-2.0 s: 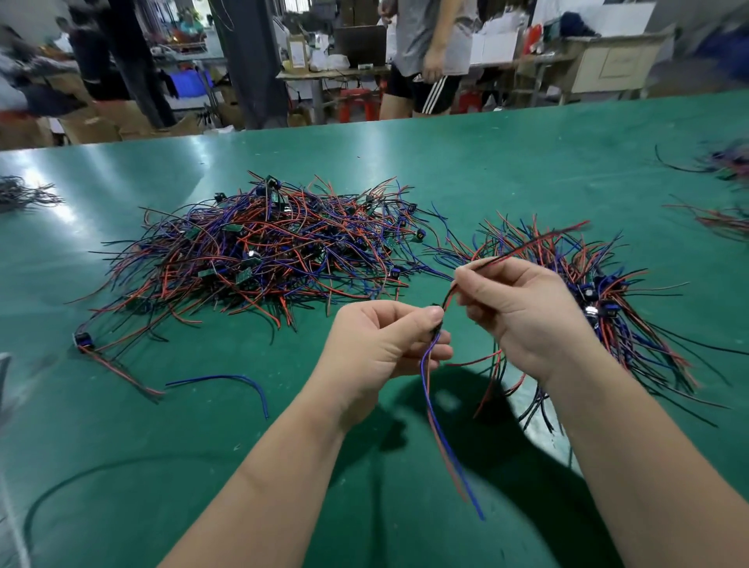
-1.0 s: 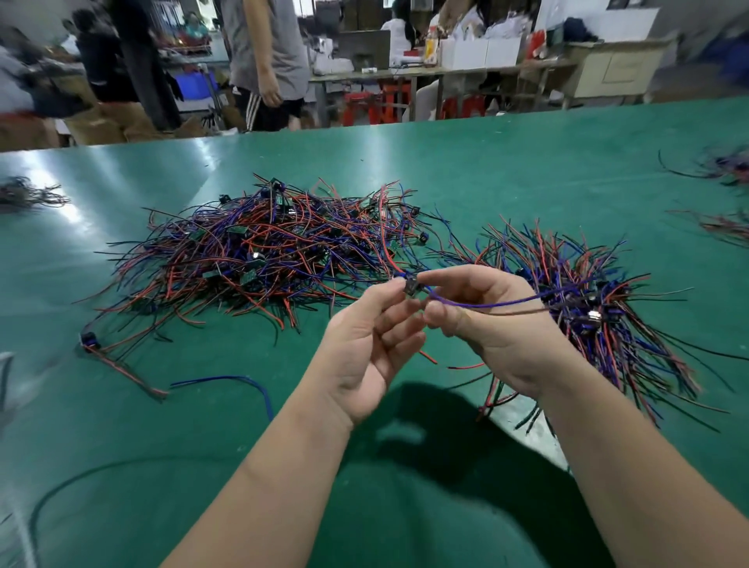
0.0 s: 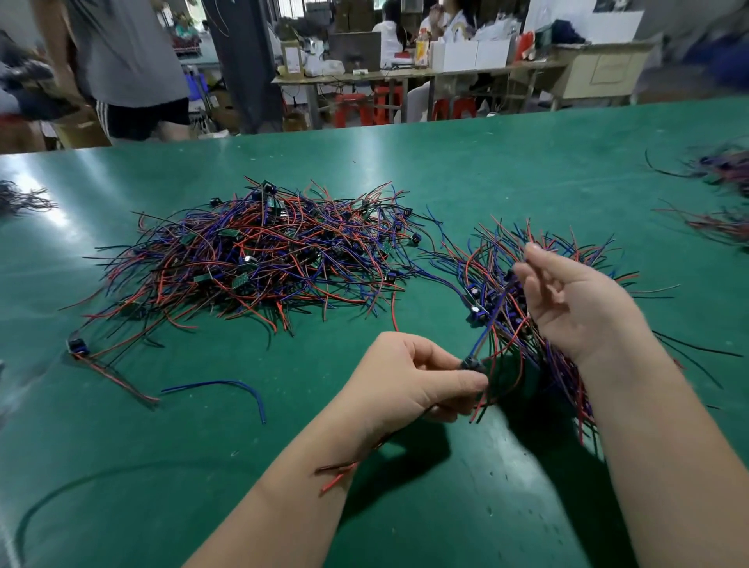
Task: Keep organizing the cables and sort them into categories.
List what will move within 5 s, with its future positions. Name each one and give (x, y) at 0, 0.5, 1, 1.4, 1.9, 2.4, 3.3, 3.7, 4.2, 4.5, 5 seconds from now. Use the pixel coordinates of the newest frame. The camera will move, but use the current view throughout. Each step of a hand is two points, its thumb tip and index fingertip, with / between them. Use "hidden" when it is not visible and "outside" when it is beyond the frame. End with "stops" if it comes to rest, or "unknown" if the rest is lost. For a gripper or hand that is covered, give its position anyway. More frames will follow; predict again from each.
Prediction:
small circuit module with colored wires: (472, 367) (389, 305) (460, 287) (581, 311) hidden hidden hidden hidden hidden hidden hidden
short red wire: (421, 357) (421, 357) (421, 363) (420, 367) (418, 317) (441, 207) hidden hidden hidden hidden hidden
small circuit module with colored wires: hidden hidden hidden hidden hidden hidden (290, 283) (470, 276) (430, 289) (430, 300) (435, 326)
left hand: (484, 385)/(470, 387) (393, 299)/(400, 310) (415, 347)/(445, 319) (418, 352)/(412, 352) (402, 312)/(404, 318) (326, 300)/(315, 286) (296, 246)/(308, 284) (442, 320)/(425, 251) (449, 307)/(432, 283) (431, 293)/(439, 313) (444, 329)/(440, 334)
right hand: (524, 247)/(530, 255) (452, 272)/(454, 278) (451, 295)/(458, 297) (582, 303)/(605, 307) (433, 323)/(425, 290) (463, 199)/(462, 195) (397, 328)/(385, 303) (443, 260)/(424, 260) (472, 244)/(454, 235) (447, 269)/(432, 260) (432, 293)/(436, 291)

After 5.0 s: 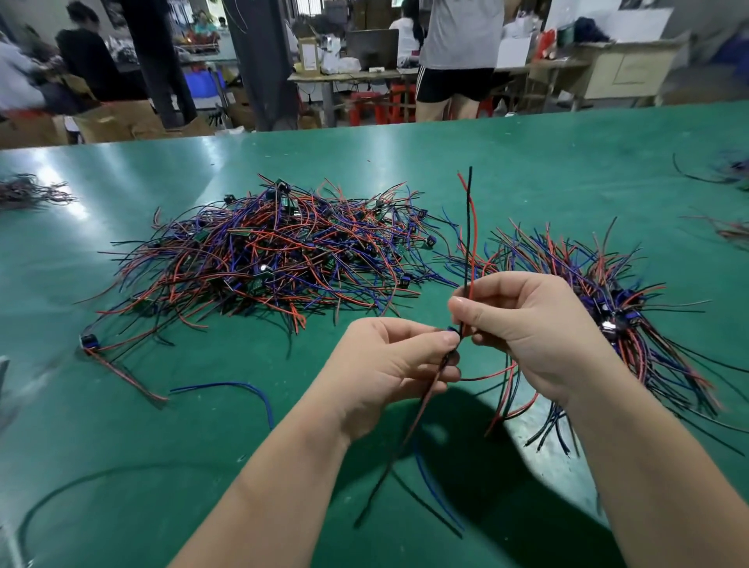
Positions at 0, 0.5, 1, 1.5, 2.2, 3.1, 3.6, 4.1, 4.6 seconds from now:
small circuit module with colored wires: (452, 337) (473, 387) (417, 291) (470, 314) (477, 397) (446, 320) (586, 312) hidden hidden
left hand: (461, 341)/(457, 347) (478, 396)/(483, 379) (419, 293)/(409, 279) (458, 340)/(461, 325) (488, 414)/(467, 397) (443, 355)/(452, 321) (448, 361)/(457, 347) (388, 329)/(404, 321) (337, 331)/(313, 305)
right hand: (450, 304)/(453, 301) (543, 239)/(554, 259) (436, 340)/(432, 305) (465, 281)/(456, 275) (536, 247)/(543, 254) (439, 324)/(447, 323) (591, 316)/(599, 305) (491, 349)/(493, 354) (472, 324)/(483, 324)

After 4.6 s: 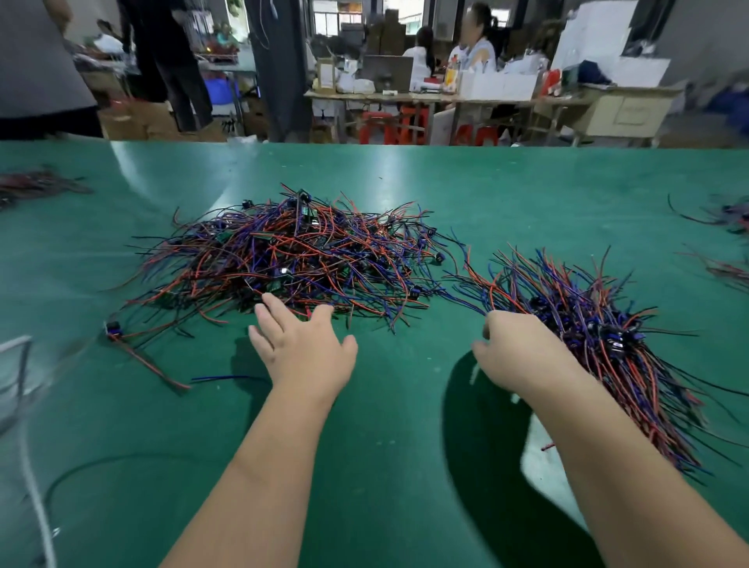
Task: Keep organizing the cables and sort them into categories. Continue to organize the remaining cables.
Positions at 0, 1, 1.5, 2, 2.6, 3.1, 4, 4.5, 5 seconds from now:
small circuit module with colored wires: hidden hidden (452, 311) (447, 315) (514, 277) (469, 282) (444, 354) (448, 370) (444, 420)
small circuit module with colored wires: hidden (382, 359) (409, 359) (438, 349) (351, 340) (317, 346) stops
left hand: (349, 335)/(328, 309) (490, 352)/(498, 315) (437, 301)/(440, 321) (445, 318)/(452, 322) (349, 295)/(363, 312) (445, 295)/(456, 303) (456, 337)/(453, 354) (455, 358)/(461, 362) (451, 408)/(472, 397)
right hand: (478, 336)/(488, 338) (423, 343)/(416, 347) (498, 276)/(481, 274) (460, 305)/(455, 291) (517, 274)/(529, 271) (478, 293)/(471, 281) (449, 350)/(448, 336) (454, 319)/(461, 317) (506, 292)/(505, 292)

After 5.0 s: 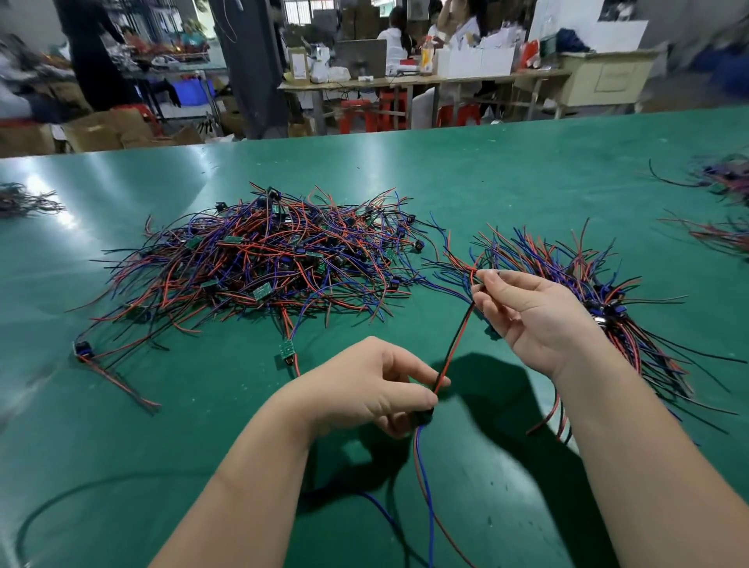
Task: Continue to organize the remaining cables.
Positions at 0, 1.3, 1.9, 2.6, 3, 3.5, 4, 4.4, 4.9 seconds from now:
small circuit module with colored wires: (425, 412) (382, 284) (422, 322) (438, 356) (444, 378) (373, 317) (506, 282) hidden hidden
small circuit module with colored wires: (288, 349) (288, 349) (288, 349) (288, 349) (288, 349) (293, 347) (297, 346) (300, 345) (391, 304)
left hand: (431, 400)/(451, 387) (383, 280)/(366, 288) (440, 332)/(418, 335) (454, 365)/(447, 361) (461, 389)/(448, 386) (375, 299)/(380, 314) (374, 320)/(388, 291) (316, 338)/(302, 326) (398, 319)/(379, 262)
right hand: (481, 275)/(480, 276) (489, 267)/(396, 289) (424, 301)/(411, 309) (452, 287)/(458, 292) (509, 258)/(515, 266) (425, 301)/(421, 291) (493, 282)/(483, 266) (485, 292)/(482, 274) (406, 305)/(393, 311)

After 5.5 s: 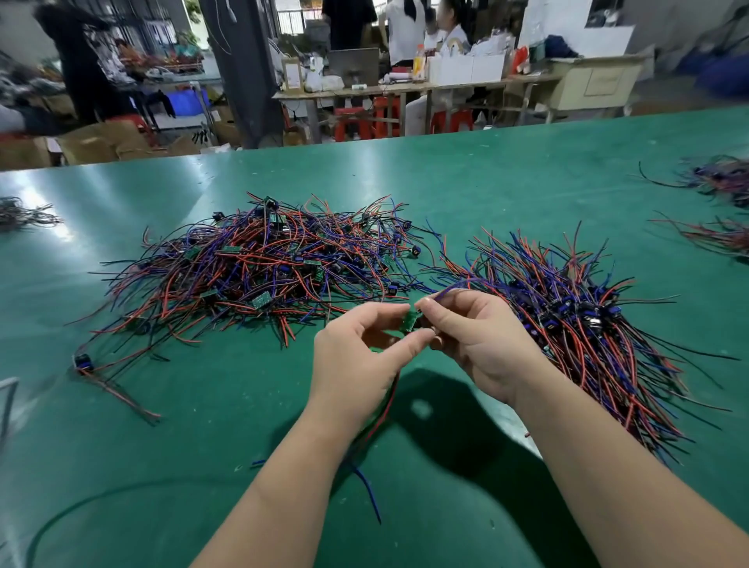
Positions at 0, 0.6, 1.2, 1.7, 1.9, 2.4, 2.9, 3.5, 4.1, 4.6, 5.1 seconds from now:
small circuit module with colored wires: (412, 319) (440, 350) (447, 348) (407, 294) (454, 286) (454, 393) (404, 320) (534, 298) hidden hidden hidden
small circuit module with colored wires: hidden hidden hidden hidden hidden hidden hidden hidden (284, 325) (382, 318) (415, 303)
left hand: (429, 330)/(415, 310) (450, 355)/(452, 365) (448, 347)/(454, 356) (427, 310)/(411, 317) (452, 339)/(459, 318) (470, 404)/(456, 409) (423, 345)/(416, 328) (333, 342)/(316, 329) (287, 333)/(287, 319) (399, 329)/(399, 303) (397, 308)/(389, 279)
right hand: (421, 303)/(420, 311) (444, 293)/(452, 293) (526, 260)/(500, 265) (424, 299)/(416, 305) (449, 279)/(445, 289) (487, 265)/(486, 277) (403, 327)/(402, 318) (524, 297)/(529, 287) (473, 300)/(463, 292) (391, 339)/(393, 279) (462, 269)/(450, 264)

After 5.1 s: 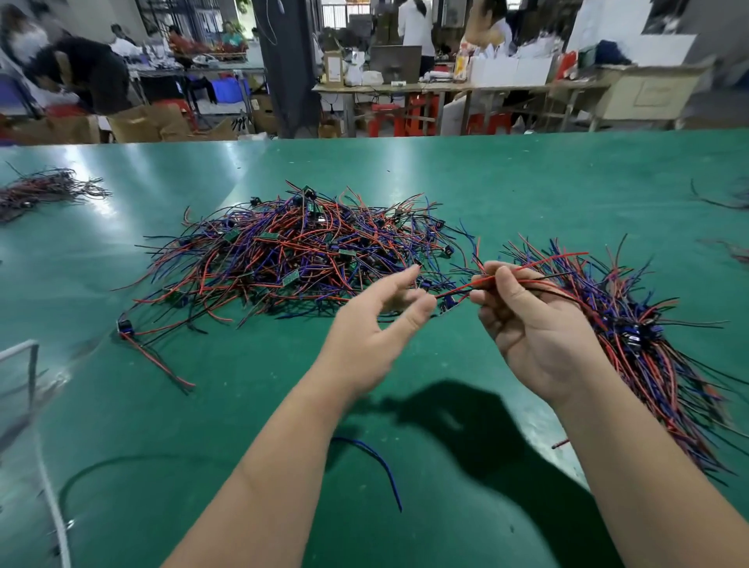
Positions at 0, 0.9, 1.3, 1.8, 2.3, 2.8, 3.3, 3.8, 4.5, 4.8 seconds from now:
small circuit module with colored wires: (449, 301) (493, 312) (449, 319) (463, 363) (459, 370) (424, 305) (475, 341) (471, 398) (507, 290) (569, 304)
left hand: (431, 305)/(424, 275) (416, 282)/(425, 305) (453, 312)/(459, 325) (481, 365)/(468, 364) (466, 366)/(480, 375) (419, 292)/(416, 299) (475, 340)/(473, 343) (480, 402)/(469, 404) (382, 317)/(378, 290) (354, 331)/(339, 321)
right hand: (502, 272)/(489, 265) (545, 247)/(526, 242) (460, 305)/(452, 302) (517, 289)/(512, 283) (570, 250)/(515, 278) (450, 310)/(437, 300) (468, 308)/(455, 319) (510, 284)/(519, 292) (501, 292)/(497, 283) (564, 295)/(566, 275)

